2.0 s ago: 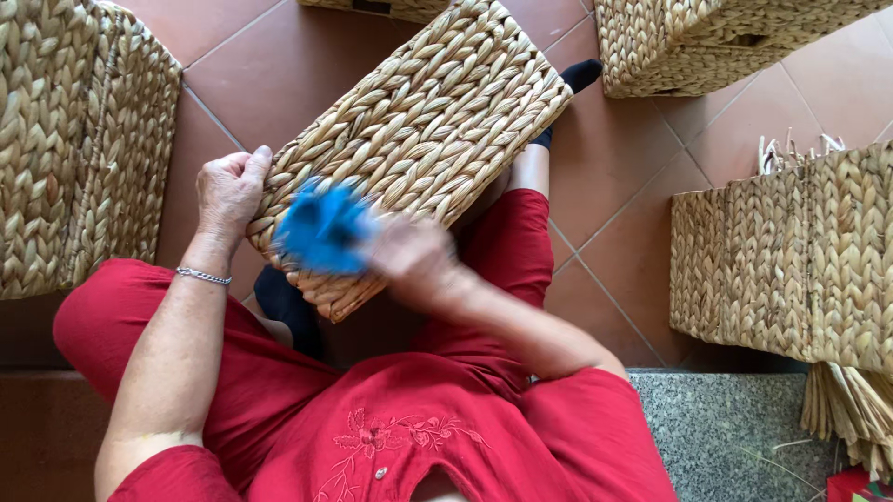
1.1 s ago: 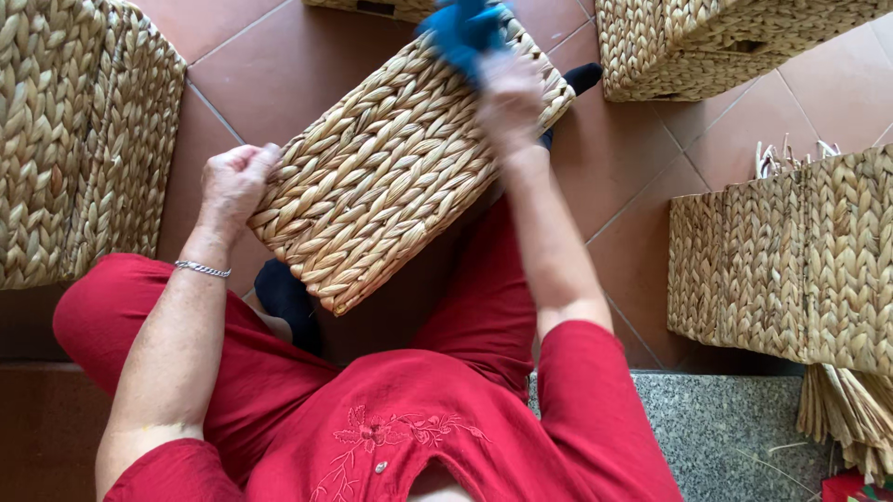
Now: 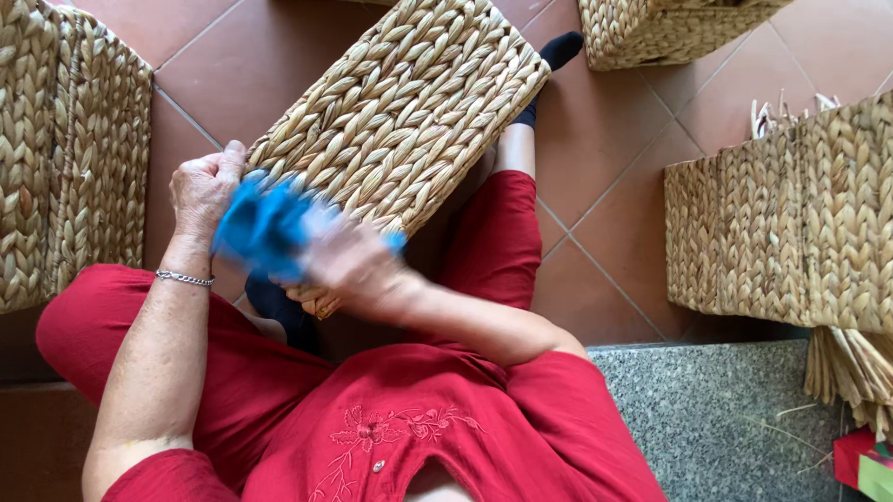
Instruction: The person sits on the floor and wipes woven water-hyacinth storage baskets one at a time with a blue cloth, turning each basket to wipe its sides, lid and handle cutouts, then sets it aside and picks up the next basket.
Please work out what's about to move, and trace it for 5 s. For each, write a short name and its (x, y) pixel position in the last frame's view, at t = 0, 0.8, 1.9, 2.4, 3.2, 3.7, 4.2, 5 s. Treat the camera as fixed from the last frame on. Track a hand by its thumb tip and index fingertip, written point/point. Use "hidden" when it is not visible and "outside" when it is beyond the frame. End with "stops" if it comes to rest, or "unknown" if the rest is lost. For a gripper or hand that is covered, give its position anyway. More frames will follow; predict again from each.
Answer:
woven water-hyacinth basket: (398, 132) (388, 132) (373, 158) (397, 146) (364, 175) (382, 150) (397, 118) (423, 111)
blue cloth: (268, 227) (271, 286) (500, 25) (341, 190) (390, 63) (535, 52) (611, 87) (291, 207)
left hand: (237, 145)/(236, 168) (246, 149)/(241, 170) (219, 135)/(258, 159) (243, 147)/(242, 164) (205, 135)/(246, 161) (294, 86)/(295, 107) (243, 74)/(249, 107) (260, 117)/(279, 143)
right hand: (337, 248)/(321, 233) (339, 285)/(327, 276) (491, 48)/(492, 29) (401, 219)/(384, 203) (429, 109)/(426, 98) (537, 41)/(536, 28) (579, 135)/(619, 105) (356, 255)/(350, 222)

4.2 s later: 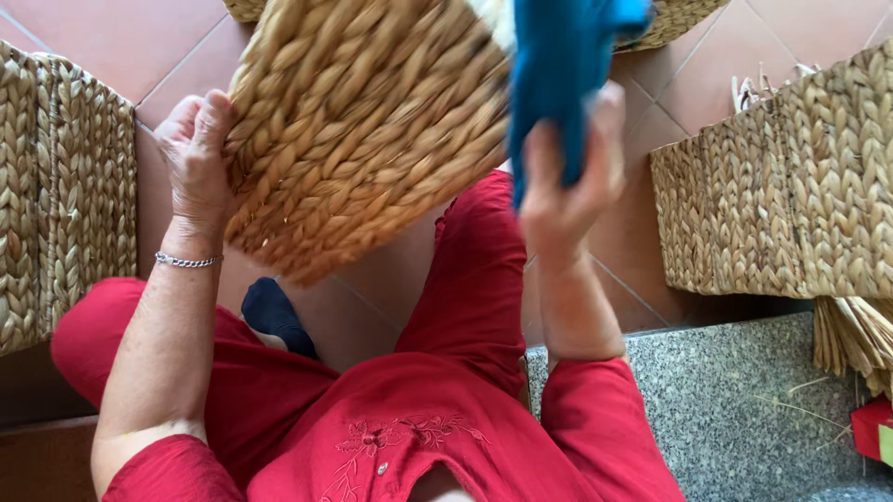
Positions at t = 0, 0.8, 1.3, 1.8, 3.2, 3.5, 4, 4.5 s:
woven water-hyacinth basket: (366, 128) (389, 119) (360, 154) (335, 128) (305, 124) (310, 79) (324, 63) (301, 131)
blue cloth: (565, 77) (265, 223) (322, 64) outside outside (147, 175) (163, 165) outside
left hand: (216, 100)/(225, 132) (229, 139)/(252, 163) (212, 130)/(217, 154) (180, 123)/(191, 148) (148, 110)/(165, 152) (106, 117)/(131, 145) (108, 121)/(131, 157) (137, 139)/(158, 159)
right hand: (540, 127)/(575, 94) (334, 265)/(324, 233) (368, 159)/(354, 124) (432, 5)/outside (384, 61)/(368, 16) (270, 183)/(223, 164) (283, 211)/(240, 187) (401, 13)/outside

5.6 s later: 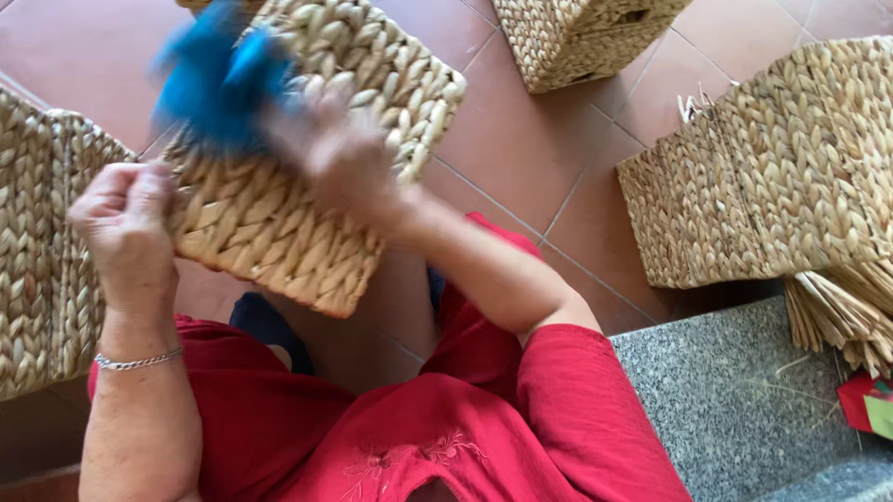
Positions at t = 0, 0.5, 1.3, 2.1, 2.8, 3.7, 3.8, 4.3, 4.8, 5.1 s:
woven water-hyacinth basket: (307, 174) (306, 122) (321, 149) (293, 165) (310, 160) (287, 160) (306, 116) (307, 147) (295, 134) (303, 100)
blue cloth: (223, 84) (183, 259) (201, 113) (358, 32) (368, 15) (265, 72) (185, 222) (322, 13) outside (256, 67)
left hand: (158, 174)/(170, 190) (129, 141)/(141, 190) (150, 154)/(168, 177) (135, 138)/(150, 179) (161, 147)/(171, 189) (128, 132)/(144, 167) (120, 135)/(136, 170) (152, 127)/(169, 157) (159, 110)/(179, 131) (159, 84)/(183, 109)
right hand: (317, 137)/(283, 94) (282, 262)/(247, 239) (299, 156)/(261, 125) (383, 70)/(381, 36) (372, 30)/(371, 8) (337, 151)/(317, 125) (291, 242)/(260, 220) (355, 76)/(333, 33) (374, 23)/outside (332, 122)/(298, 96)

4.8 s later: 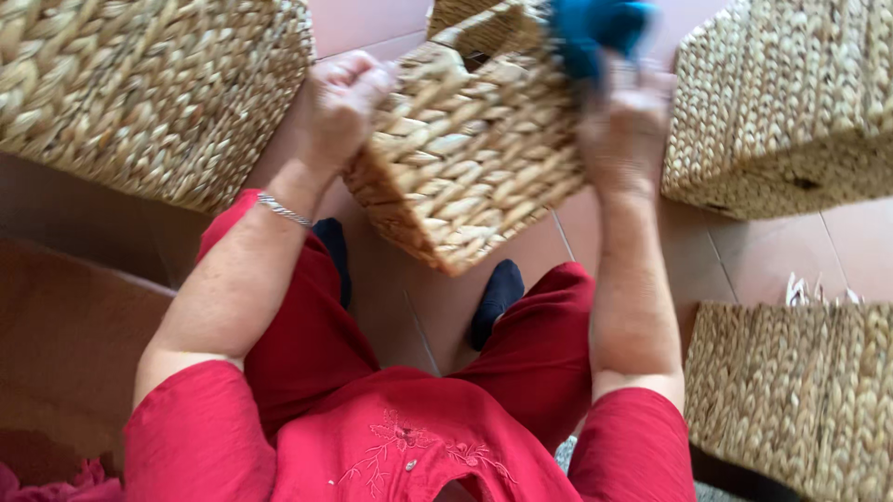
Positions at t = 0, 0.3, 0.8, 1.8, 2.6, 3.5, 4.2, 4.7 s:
woven water-hyacinth basket: (474, 146) (497, 123) (497, 124) (493, 130) (487, 123) (472, 165) (502, 146) (489, 117)
blue cloth: (597, 31) (485, 80) (651, 7) (363, 201) (390, 166) (600, 72) (561, 57) (547, 30)
left hand: (387, 69)/(389, 93) (398, 48)/(401, 76) (431, 47)/(431, 70) (363, 72)/(360, 109) (351, 63)/(352, 95) (377, 102)/(378, 128) (428, 68)/(428, 94) (416, 45)/(416, 76)
right hand: (594, 95)/(594, 54) (512, 156)/(503, 123) (626, 65)/(638, 36) (445, 226)/(425, 200) (453, 220)/(442, 197) (592, 85)/(604, 78) (557, 123)/(566, 95) (545, 98)/(548, 72)

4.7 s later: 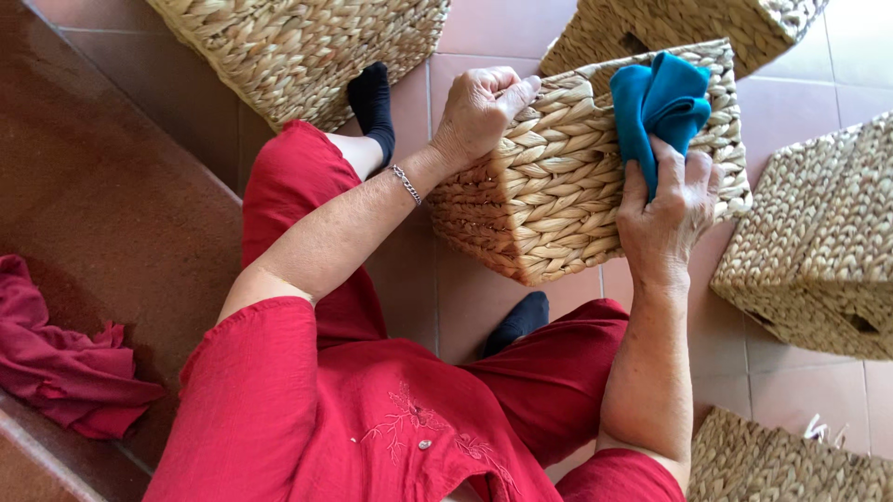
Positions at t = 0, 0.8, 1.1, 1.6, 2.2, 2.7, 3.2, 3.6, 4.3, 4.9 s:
woven water-hyacinth basket: (575, 167) (575, 160) (598, 130) (561, 163) (551, 164) (555, 140) (508, 178) (486, 191) (625, 250) (559, 236)
blue cloth: (659, 109) (721, 85) (493, 140) (632, 94) (659, 103) (737, 80) (695, 158) (678, 190) (644, 228) (620, 183)
left hand: (534, 83)/(522, 110) (533, 65)/(520, 100) (519, 40)/(503, 78) (507, 49)/(504, 74) (492, 47)/(475, 81) (479, 45)/(463, 77) (538, 36)/(519, 51) (613, 84)/(572, 105) (549, 156)/(543, 167) (487, 153)/(477, 169)
right hand: (634, 168)/(646, 146) (684, 141)/(700, 122) (565, 168)/(575, 153) (617, 166)/(620, 153) (650, 139)/(655, 135) (705, 133)/(716, 118) (683, 193)/(697, 179) (676, 210)/(670, 204) (611, 279)/(638, 262) (599, 240)/(610, 214)

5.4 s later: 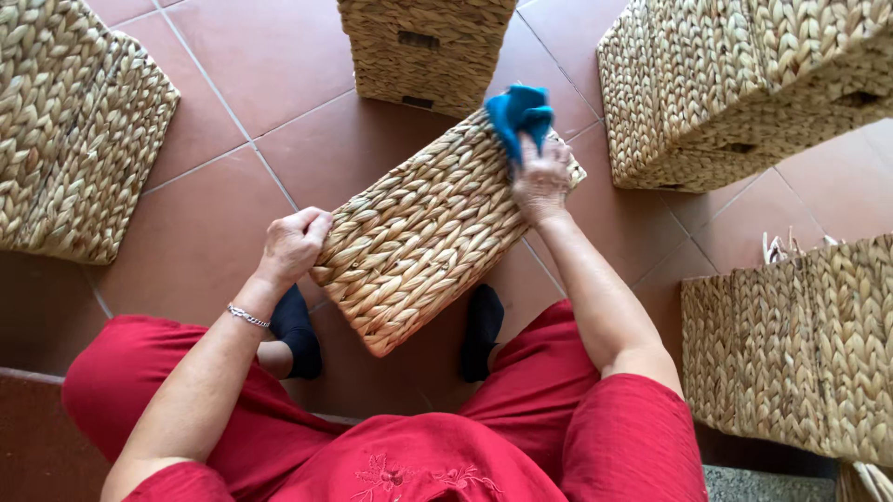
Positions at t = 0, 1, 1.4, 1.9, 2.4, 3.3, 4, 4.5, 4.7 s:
woven water-hyacinth basket: (433, 230) (439, 205) (433, 228) (441, 217) (430, 208) (434, 191) (435, 195) (435, 214) (436, 195)
blue cloth: (519, 119) (355, 236) (538, 119) (367, 238) (370, 199) (323, 289) (324, 281) (525, 115) (341, 222)
left hand: (325, 218)/(328, 220) (333, 204)/(330, 220) (350, 220)/(340, 227) (324, 207)/(314, 230) (306, 193)/(299, 224) (316, 187)/(310, 213) (316, 187)/(309, 213) (332, 192)/(330, 211) (300, 179)/(318, 203)
right hand: (516, 162)/(509, 137) (413, 261)/(396, 245) (530, 164)/(529, 137) (427, 250)/(408, 232) (414, 240)/(395, 222) (395, 292)/(365, 282) (398, 290)/(374, 277) (513, 168)/(513, 147) (404, 246)/(387, 228)

